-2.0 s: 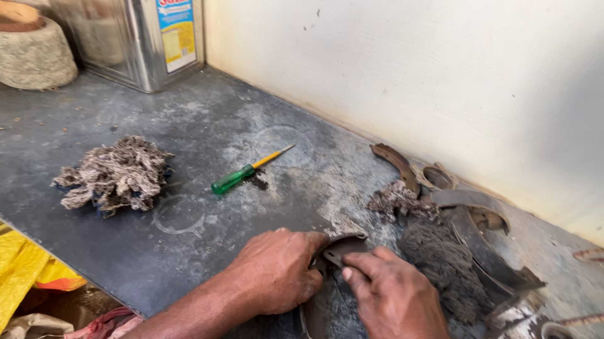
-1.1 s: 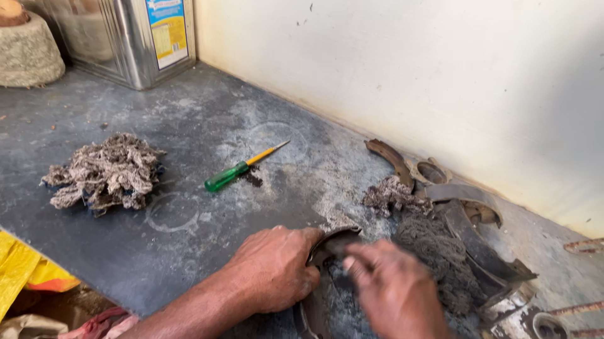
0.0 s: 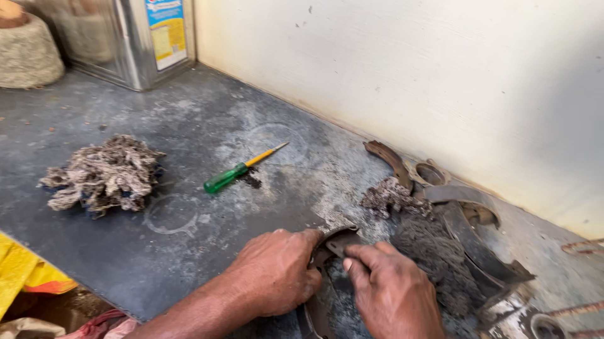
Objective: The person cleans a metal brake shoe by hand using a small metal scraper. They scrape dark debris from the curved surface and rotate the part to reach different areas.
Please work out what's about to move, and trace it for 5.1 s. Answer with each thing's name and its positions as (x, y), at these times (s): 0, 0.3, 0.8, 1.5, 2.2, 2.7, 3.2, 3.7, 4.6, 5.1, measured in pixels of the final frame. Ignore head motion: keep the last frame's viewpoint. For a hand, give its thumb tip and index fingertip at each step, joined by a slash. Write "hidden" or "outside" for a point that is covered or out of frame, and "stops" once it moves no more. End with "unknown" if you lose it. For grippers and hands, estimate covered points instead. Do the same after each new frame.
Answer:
dark curved metal brake shoe: (315, 264) (316, 264) (313, 262) (322, 258) (322, 259) (321, 257) (321, 256) (309, 275) stops
flat metal scraper blade: (340, 250) (347, 246) (358, 251) (344, 256) (352, 252) (354, 247) (366, 249) (385, 241) (379, 252) (377, 247)
left hand: (309, 279)/(311, 252) (311, 280)/(307, 254) (319, 276)/(307, 259) (314, 265)/(310, 258) (315, 264)/(308, 262) (316, 262)/(310, 258) (314, 260)/(310, 262) (313, 248)/(300, 230) (236, 219)/(231, 192) (269, 230)/(264, 200)
right hand: (353, 264)/(353, 255) (355, 254)/(358, 247) (366, 263)/(371, 256) (350, 269)/(355, 256) (358, 265)/(365, 255) (361, 262)/(367, 255) (375, 262)/(377, 258) (391, 252)/(396, 239) (387, 268)/(388, 237) (382, 262)/(389, 235)

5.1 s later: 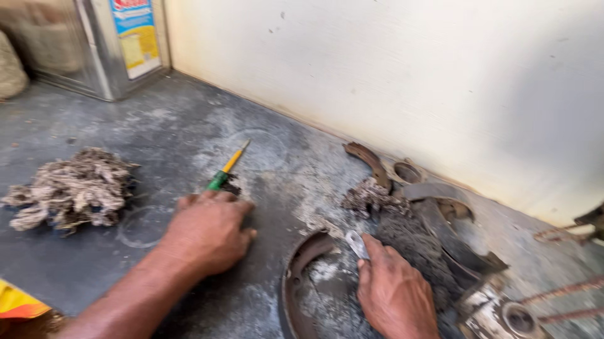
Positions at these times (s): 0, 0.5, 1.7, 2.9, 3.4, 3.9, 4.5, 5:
flat metal scraper blade: (359, 247) (377, 226) (339, 191) (328, 245) (314, 260) (318, 259) (337, 259) (316, 261)
small wad of grey cotton waste: (370, 199) (370, 199) (273, 214) (267, 318) (267, 314) (268, 307) stops
left hand: (251, 236)/(245, 206) (251, 231)/(247, 204) (258, 180)/(276, 185) (297, 259)/(296, 265) (302, 253)/(301, 247) (306, 247)/(301, 247) (309, 246)/(306, 240) (308, 243)/(306, 236)
right hand: (364, 261)/(370, 234) (366, 241)/(378, 214) (333, 200)/(339, 186) (335, 255)/(341, 241) (319, 272)/(321, 247) (327, 282)/(325, 258) (337, 268)/(343, 250) (324, 268)/(325, 250)

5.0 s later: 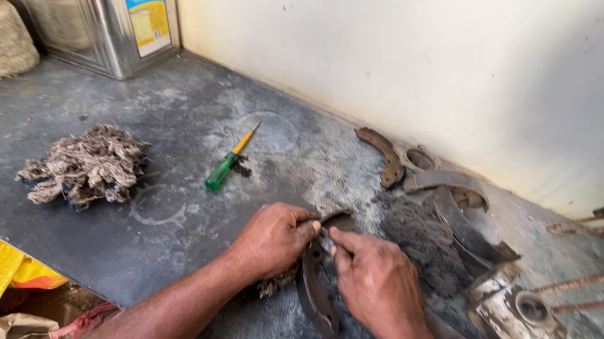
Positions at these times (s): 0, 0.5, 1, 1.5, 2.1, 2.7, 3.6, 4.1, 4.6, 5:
dark curved metal brake shoe: (310, 264) (310, 259) (307, 258) (307, 254) (308, 260) (308, 258) (312, 260) (308, 254) (307, 251) (306, 258)
flat metal scraper blade: (327, 241) (322, 257) (316, 270) (329, 266) (399, 238) (408, 253) (421, 275) stops
small wad of grey cotton waste: (277, 283) (280, 280) (278, 280) (280, 273) (294, 187) (366, 219) (326, 236) (325, 264) (399, 237) (326, 288)
left hand: (318, 224)/(315, 217) (317, 219)/(315, 217) (318, 219)/(316, 215) (317, 217)/(315, 215) (282, 132)/(301, 150) (319, 330)/(297, 213) (338, 328)/(304, 217) (335, 336)/(304, 217) (330, 325)/(300, 215) (328, 337)/(299, 217)
right hand: (334, 248)/(334, 231) (329, 258)/(325, 240) (326, 272)/(323, 257) (336, 273)/(330, 256) (381, 243)/(395, 206) (365, 228)/(377, 215) (333, 250)/(325, 225) (335, 275)/(325, 256) (408, 251)/(400, 230) (345, 296)/(330, 289)

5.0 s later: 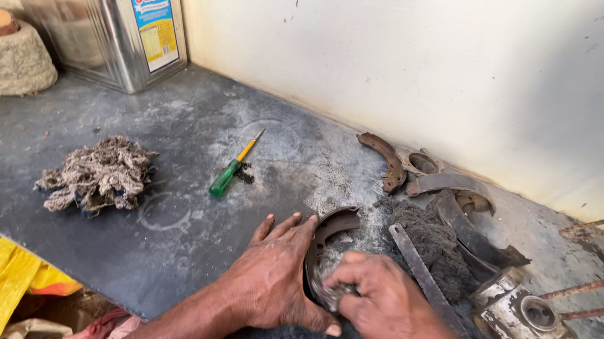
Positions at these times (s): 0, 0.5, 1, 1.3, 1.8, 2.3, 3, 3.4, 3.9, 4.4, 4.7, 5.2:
dark curved metal brake shoe: (312, 257) (304, 259) (309, 251) (305, 257) (307, 250) (306, 259) (305, 227) (250, 135) (218, 119) (176, 102) (173, 101) (151, 84)
small wad of grey cotton waste: (332, 287) (319, 244) (379, 219) (329, 223) (409, 219) (340, 231) (403, 217) (300, 300) (398, 212) (363, 160) (291, 159) (341, 190)
left hand: (333, 335)/(305, 216) (318, 324)/(305, 212) (320, 324)/(308, 216) (315, 332)/(307, 214) (311, 331)/(306, 215) (301, 338)/(317, 224) (322, 264)/(304, 227) (185, 114)/(233, 126) (121, 105)/(190, 110) (63, 97)/(160, 86) (65, 95)/(159, 88) (49, 89)/(149, 82)
right hand: (352, 295)/(336, 288) (336, 269)/(316, 249) (393, 231)/(393, 208) (331, 257)/(320, 231) (408, 240)/(404, 221) (339, 258)/(339, 225) (386, 232)/(409, 201) (303, 299)/(288, 288) (384, 218)/(395, 204) (352, 168)/(359, 151) (289, 161)/(289, 148) (330, 197)/(337, 178)

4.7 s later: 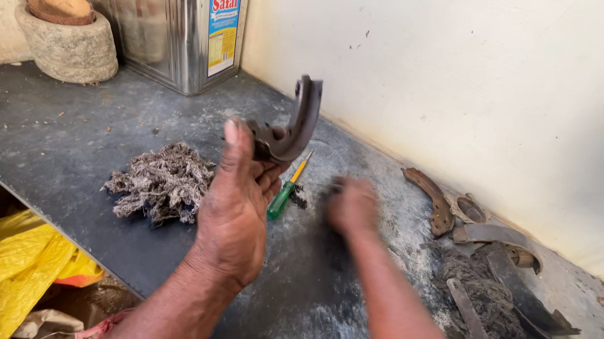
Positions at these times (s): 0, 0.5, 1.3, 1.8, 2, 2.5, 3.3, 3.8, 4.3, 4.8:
dark curved metal brake shoe: (291, 143) (282, 128) (321, 152) (380, 267) (367, 287) (368, 300) (376, 304) (399, 299) stops
flat metal scraper blade: (467, 309) (467, 309) (467, 309) (467, 309) (466, 307) (462, 309) (464, 313) (461, 318) (464, 321) (474, 327)
small wad of grey cotton waste: (332, 191) (379, 231) (321, 199) (384, 206) stops
left hand: (226, 136)/(268, 124) (222, 132)/(266, 119) (287, 167)/(308, 163) (416, 338)/(379, 289) outside/(368, 307) outside/(364, 251) outside/(381, 266) (425, 338)/(421, 278) (455, 329)/(448, 264) outside/(444, 255)
right hand: (339, 196)/(338, 183) (379, 240)/(386, 222) (310, 207)/(314, 198) (445, 315)/(465, 288) (456, 322)/(475, 296) (456, 326)/(464, 297) (436, 319)/(459, 290) outside/(468, 296) outside/(469, 288) outside/(484, 285)

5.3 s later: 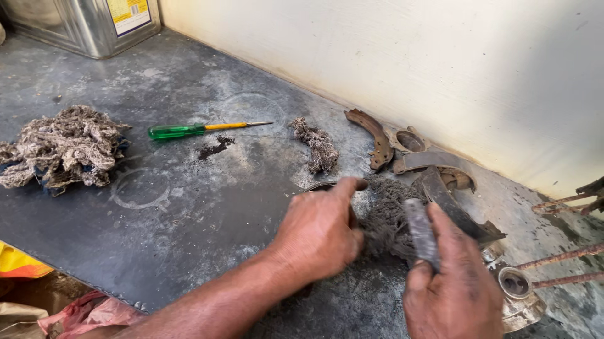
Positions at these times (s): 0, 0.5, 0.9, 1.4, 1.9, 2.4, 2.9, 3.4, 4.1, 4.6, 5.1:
dark curved metal brake shoe: (319, 188) (319, 188) (291, 239) (287, 242) (287, 242) (298, 238) (299, 232) (299, 234) (294, 233) (295, 233) (303, 231)
flat metal scraper blade: (421, 235) (336, 280) (298, 267) (288, 263) (288, 278) (296, 272) (305, 266) (314, 259) (302, 236) (303, 234) hidden
left hand: (356, 235)/(359, 183) (317, 176)/(307, 159) (302, 184)/(311, 178) (293, 186)/(305, 181) (285, 191)/(300, 184) (292, 189)/(308, 183) (295, 185)/(311, 178) (311, 182)/(310, 179) (295, 186)/(305, 181) (295, 188)/(306, 184) (298, 191)/(311, 185)
right hand: (421, 256)/(435, 206) (347, 311)/(342, 275) (330, 296)/(329, 270) (318, 279)/(315, 263) (325, 294)/(316, 279) (313, 269)/(311, 254) (320, 267)/(317, 252) (338, 277)/(326, 259) (313, 258)/(310, 242) (309, 254)/(304, 241) (318, 243)/(320, 224)

